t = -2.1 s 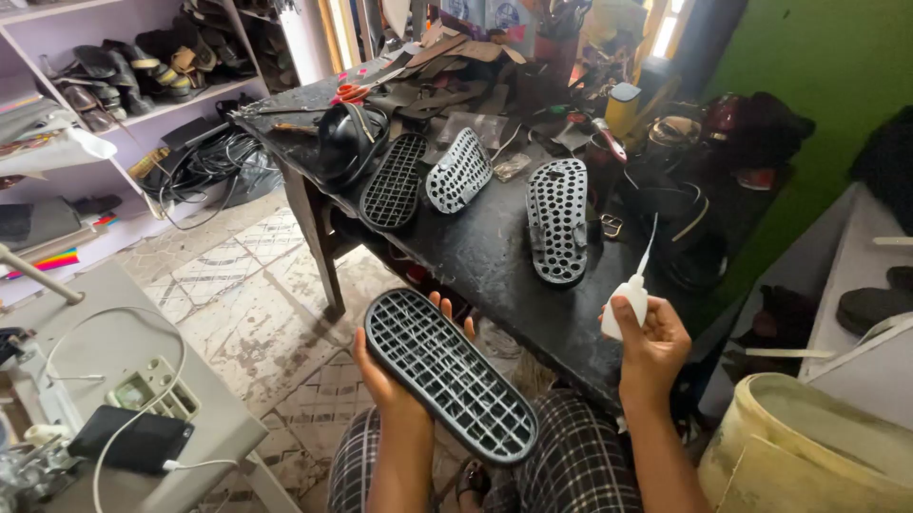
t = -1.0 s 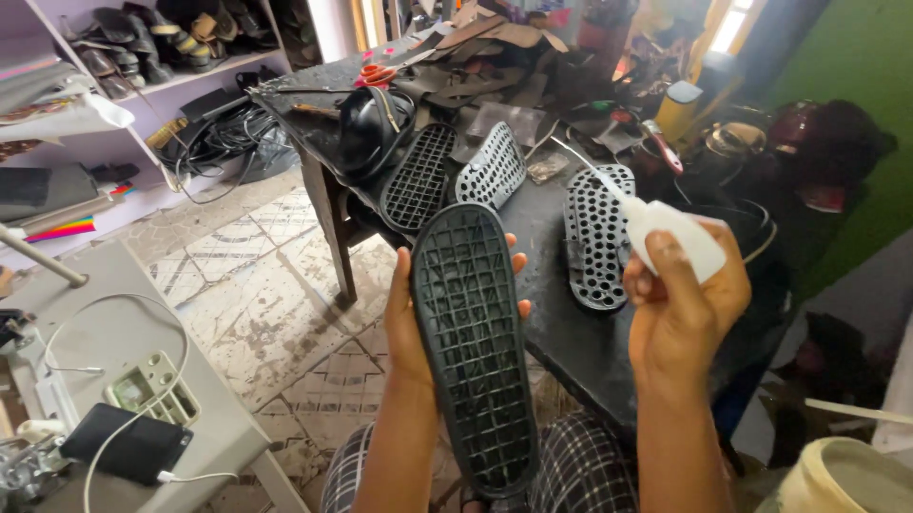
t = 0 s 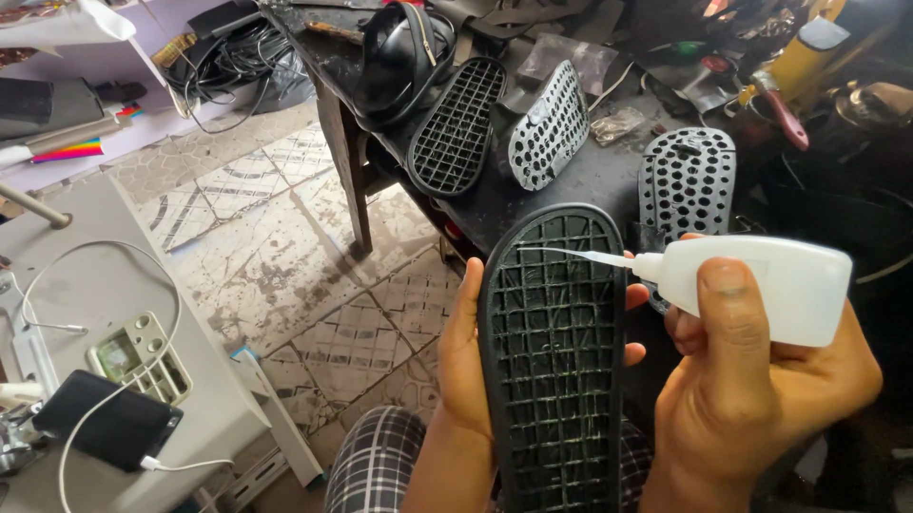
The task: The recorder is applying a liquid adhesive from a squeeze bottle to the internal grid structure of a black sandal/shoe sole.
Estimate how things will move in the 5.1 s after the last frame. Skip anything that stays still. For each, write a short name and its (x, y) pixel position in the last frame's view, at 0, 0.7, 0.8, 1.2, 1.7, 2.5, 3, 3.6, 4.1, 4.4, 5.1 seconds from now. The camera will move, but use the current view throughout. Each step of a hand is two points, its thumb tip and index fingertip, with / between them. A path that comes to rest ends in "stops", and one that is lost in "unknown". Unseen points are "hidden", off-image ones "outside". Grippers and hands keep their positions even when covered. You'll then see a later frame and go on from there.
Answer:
black grid sandal sole: (556, 373) (558, 387) (559, 388) (571, 390) (572, 390) (572, 385) (570, 379) (540, 357) (526, 344) stops
white glue squeeze bottle: (749, 288) (769, 299) (768, 302) (766, 304) (774, 305) (774, 303) (760, 309) (657, 330) (628, 324) stops
left hand: (470, 258)/(591, 246) (487, 263)/(599, 263) (484, 265)/(603, 258) (493, 272)/(603, 279) (490, 277)/(598, 273) (489, 274)/(595, 275) (463, 283)/(569, 264) (402, 310)/(478, 236) (400, 317)/(472, 233) stops
right hand: (730, 257)/(708, 271) (724, 280)/(715, 280) (727, 286)/(732, 285) (720, 288)/(717, 285) (733, 286)/(734, 285) (728, 288)/(715, 286) (707, 292)/(725, 284) (606, 312)/(620, 299) (585, 303)/(590, 295) stops

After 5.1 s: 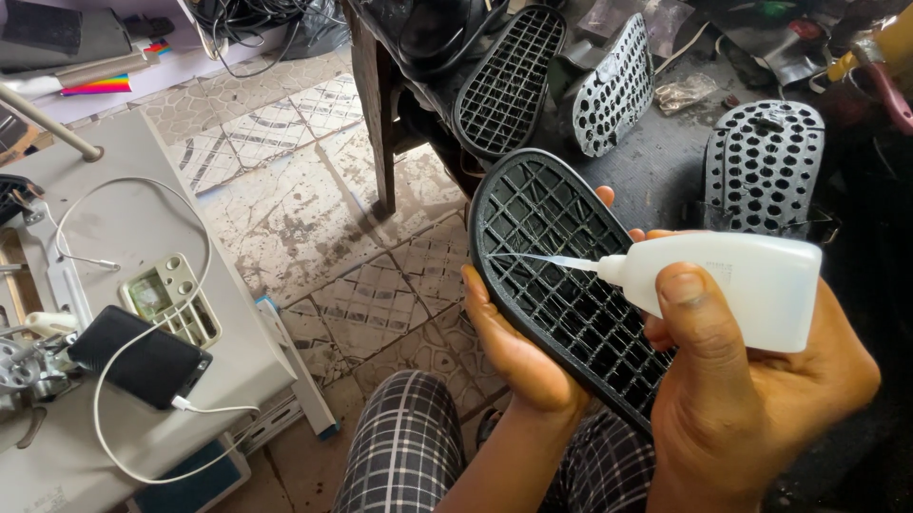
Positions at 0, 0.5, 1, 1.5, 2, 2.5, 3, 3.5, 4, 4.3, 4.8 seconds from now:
black grid sandal sole: (586, 305) (588, 305) (587, 302) (586, 302) (585, 300) (582, 299) (578, 297) (568, 294) (560, 292) (554, 290) (547, 282)
white glue squeeze bottle: (722, 288) (718, 289) (715, 289) (712, 290) (709, 291) (706, 295) (706, 296) stops
left hand: (457, 267)/(537, 184) (457, 267)/(541, 188) (457, 266)/(538, 188) (456, 266)/(536, 187) (457, 266)/(543, 183) (454, 264)/(545, 184) (448, 265)/(536, 183) (435, 261)/(522, 174) (426, 257)/(512, 173) (416, 256)/(503, 169) (404, 246)/(491, 161)
right hand: (681, 259)/(684, 249) (678, 259)/(675, 250) (674, 264)/(678, 254) (668, 262)/(670, 266) (667, 267)/(674, 255) (667, 273)/(669, 256) (667, 278)/(669, 261) (659, 280)/(656, 264) (659, 285)/(656, 269) (658, 284)/(658, 273) (660, 287)/(660, 276)

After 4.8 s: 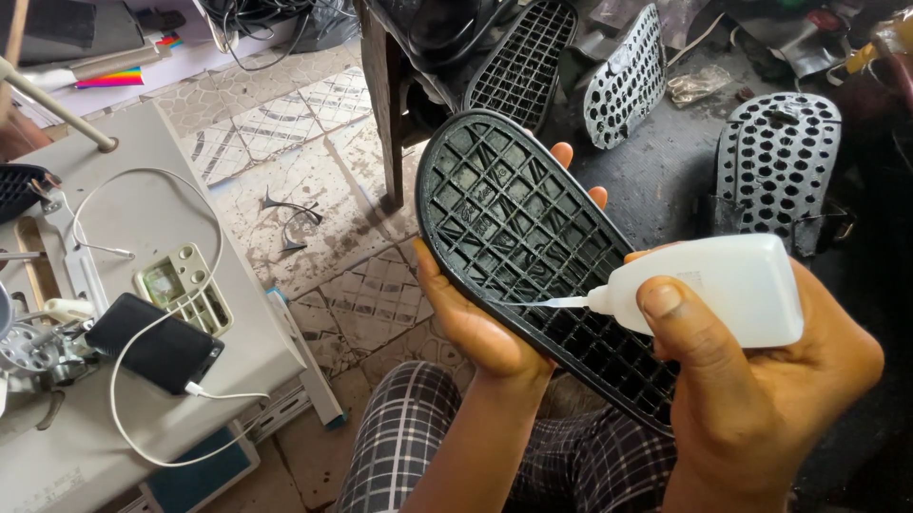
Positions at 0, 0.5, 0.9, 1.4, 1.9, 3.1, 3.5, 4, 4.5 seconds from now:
black grid sandal sole: (551, 274) (548, 273) (550, 273) (544, 273) (540, 273) (537, 267) (534, 265) (531, 261) (526, 261)
white glue squeeze bottle: (706, 291) (714, 291) (719, 290) (714, 290) (717, 291) (706, 293) (709, 294) (718, 295) (724, 298)
left hand: (407, 235)/(497, 150) (407, 239)/(497, 153) (409, 237)/(503, 159) (404, 239)/(493, 162) (398, 237)/(477, 151) (395, 233)/(485, 152) (391, 234)/(478, 153) (385, 230)/(466, 148) (380, 229)/(454, 148)

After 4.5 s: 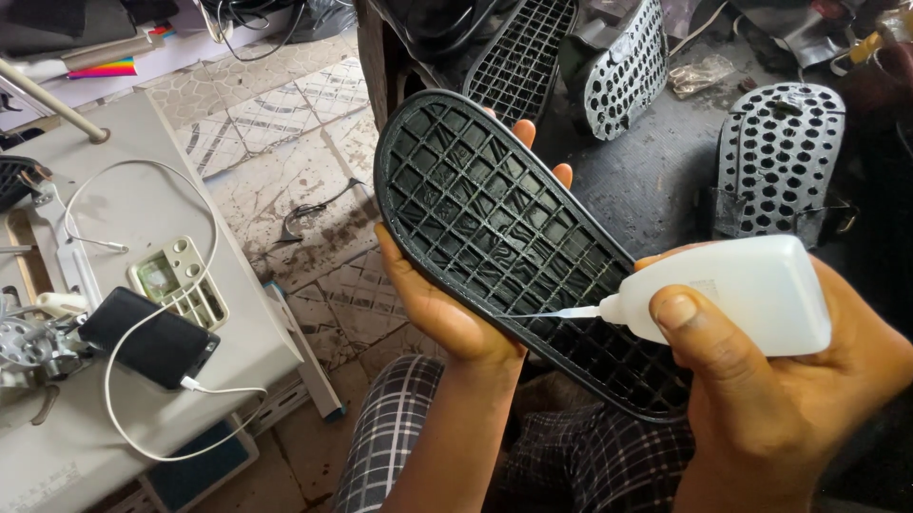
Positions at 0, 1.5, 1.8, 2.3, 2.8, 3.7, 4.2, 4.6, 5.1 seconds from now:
black grid sandal sole: (525, 256) (511, 249) (509, 249) (505, 246) (493, 244) (502, 246) (505, 245) (501, 242) (494, 241)
white glue squeeze bottle: (728, 295) (738, 293) (741, 285) (746, 289) (752, 292) (761, 293) (752, 297) (764, 301) (758, 301)
left hand: (376, 224)/(452, 141) (357, 221)/(420, 140) (353, 224)/(418, 148) (352, 221)/(410, 149) (338, 223)/(394, 152) (345, 220)/(407, 148) (349, 217)/(411, 146) (346, 217)/(408, 146) (336, 217)/(399, 147)
right hand: (670, 277)/(680, 256) (679, 290)/(682, 268) (685, 282)/(682, 270) (687, 296)/(689, 275) (692, 295)/(692, 279) (716, 295)/(707, 276) (698, 302)/(695, 279) stops

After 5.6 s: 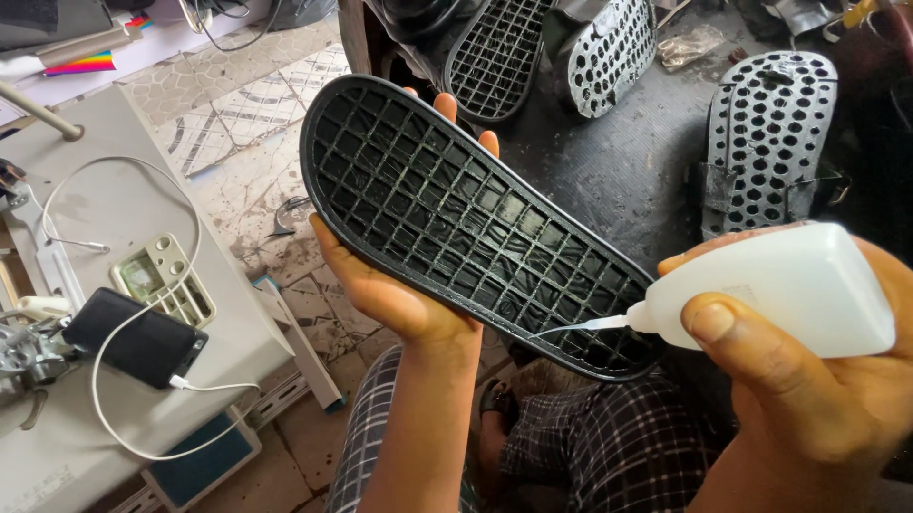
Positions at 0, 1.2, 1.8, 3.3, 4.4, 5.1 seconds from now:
black grid sandal sole: (475, 229) (469, 224) (462, 224) (550, 293) (651, 356) (657, 363)
white glue squeeze bottle: (770, 289) (779, 294) (774, 287) (890, 237) outside outside
left hand: (314, 208)/(372, 125) (306, 207)/(370, 139) (298, 207)/(358, 127) (469, 171)/(573, 187) (609, 204)/(733, 243) (622, 194)/(758, 229)
right hand: (711, 287)/(711, 283) (717, 305)/(711, 277) (718, 298)/(711, 255) outside/(872, 224) outside/(901, 237) outside/(896, 237)

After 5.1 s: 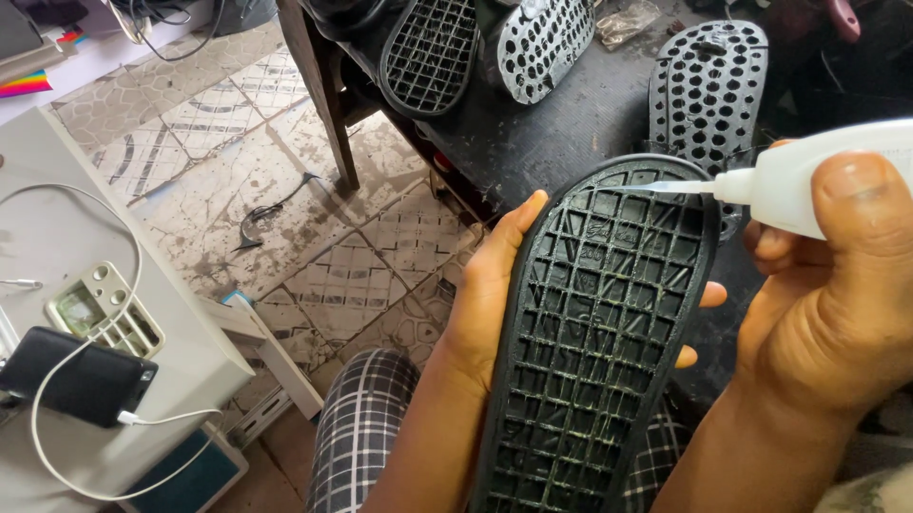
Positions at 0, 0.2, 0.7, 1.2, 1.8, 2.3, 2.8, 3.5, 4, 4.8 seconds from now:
black grid sandal sole: (592, 351) (592, 350) (585, 351) (581, 348) (578, 346) (573, 345) (570, 342) (563, 338) (559, 335) (558, 323)
white glue squeeze bottle: (842, 178) (845, 178) (853, 178) (855, 177) (857, 176) (860, 178) (862, 182) (859, 188) (851, 192) (837, 200)
left hand: (537, 187)/(674, 204) (537, 196)/(655, 226) (529, 192)/(649, 221) (527, 192)/(643, 219) (523, 192)/(637, 215) (518, 191)/(631, 213) (509, 190)/(627, 208) (504, 191)/(625, 201) (495, 188)/(616, 196) (477, 186)/(603, 193)
right hand: (838, 203)/(792, 200) (839, 202)/(794, 199) (848, 204)/(797, 199) (854, 202)/(801, 199) (855, 196)/(803, 201) (851, 198)/(801, 208) (851, 198)/(804, 211) (835, 196)/(808, 180) (822, 196)/(792, 192) (800, 195)/(779, 193)

